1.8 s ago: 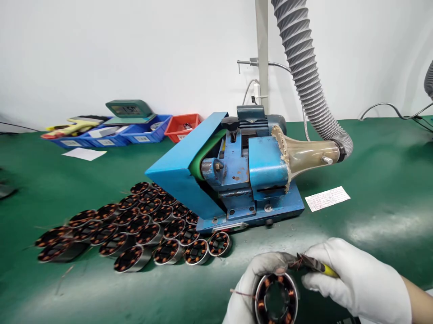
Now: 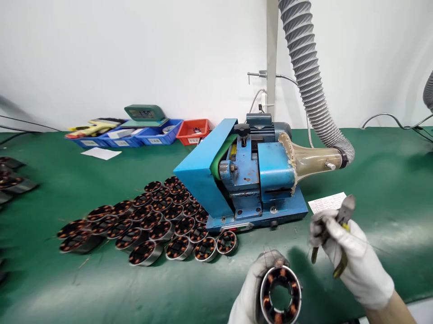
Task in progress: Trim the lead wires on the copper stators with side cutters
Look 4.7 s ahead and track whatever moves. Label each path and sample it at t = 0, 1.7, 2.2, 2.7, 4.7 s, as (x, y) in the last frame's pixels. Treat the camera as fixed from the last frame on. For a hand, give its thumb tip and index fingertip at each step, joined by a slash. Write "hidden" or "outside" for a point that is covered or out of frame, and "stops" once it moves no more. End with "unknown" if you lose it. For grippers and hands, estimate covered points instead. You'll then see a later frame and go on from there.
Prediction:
yellow-handled side cutters: (343, 229) (320, 244) (309, 250) stops
left hand: (268, 260)/(275, 273) (278, 252)/(284, 263) unknown
right hand: (322, 219)/(317, 223) (312, 247)/(314, 251) (295, 275)/(280, 252) (315, 231)/(306, 223) (316, 211)/(310, 207)

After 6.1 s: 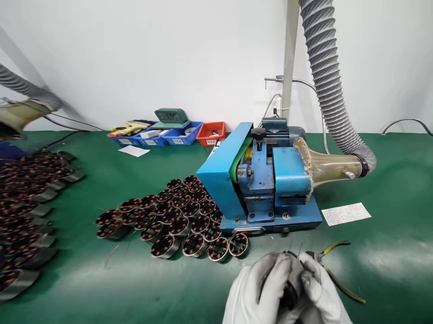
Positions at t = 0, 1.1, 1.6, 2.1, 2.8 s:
copper-wound stator: (290, 283) (73, 231) stops
copper-wound stator: (165, 247) (156, 290) (284, 303) (300, 220) (303, 234)
left hand: (288, 291)/(284, 261) (176, 291)/(184, 275) (288, 314)/(287, 277) (290, 221)/(290, 209) (281, 228)/(291, 220)

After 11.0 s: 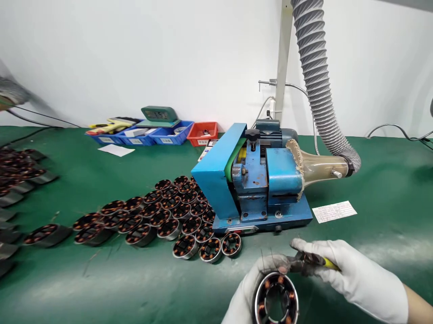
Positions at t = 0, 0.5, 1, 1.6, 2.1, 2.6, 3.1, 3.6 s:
yellow-handled side cutters: (316, 261) (318, 267) (308, 252) (325, 234) stops
copper-wound stator: (276, 301) (278, 297) (280, 293) (295, 286) (287, 243) (283, 219) (285, 209) (283, 221)
right hand: (306, 270)/(288, 255) (304, 282)/(316, 292) (306, 255)/(305, 246) (309, 253)/(308, 252) (306, 223)/(306, 229) (276, 225)/(281, 209) (282, 209)/(284, 202) (279, 229)/(284, 214)

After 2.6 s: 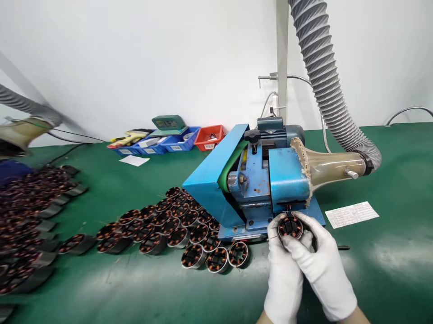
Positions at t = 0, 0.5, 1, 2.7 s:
copper-wound stator: (290, 229) (286, 215) (280, 216) (297, 223)
right hand: (283, 236)/(289, 216) (288, 218)/(291, 209) (286, 241)/(292, 222) (285, 229)/(291, 208)

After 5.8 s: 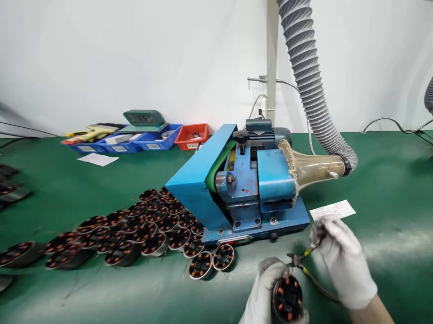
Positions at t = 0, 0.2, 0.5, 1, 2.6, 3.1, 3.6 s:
copper-wound stator: hidden (286, 256) (281, 216) (287, 241) (282, 305) (283, 294) (285, 284)
right hand: (320, 229)/(317, 236) (280, 268)/(284, 238) (271, 225)/(277, 210) (276, 250)/(281, 229) (321, 252)/(312, 262) (313, 241)/(306, 233) (320, 243)/(308, 231)

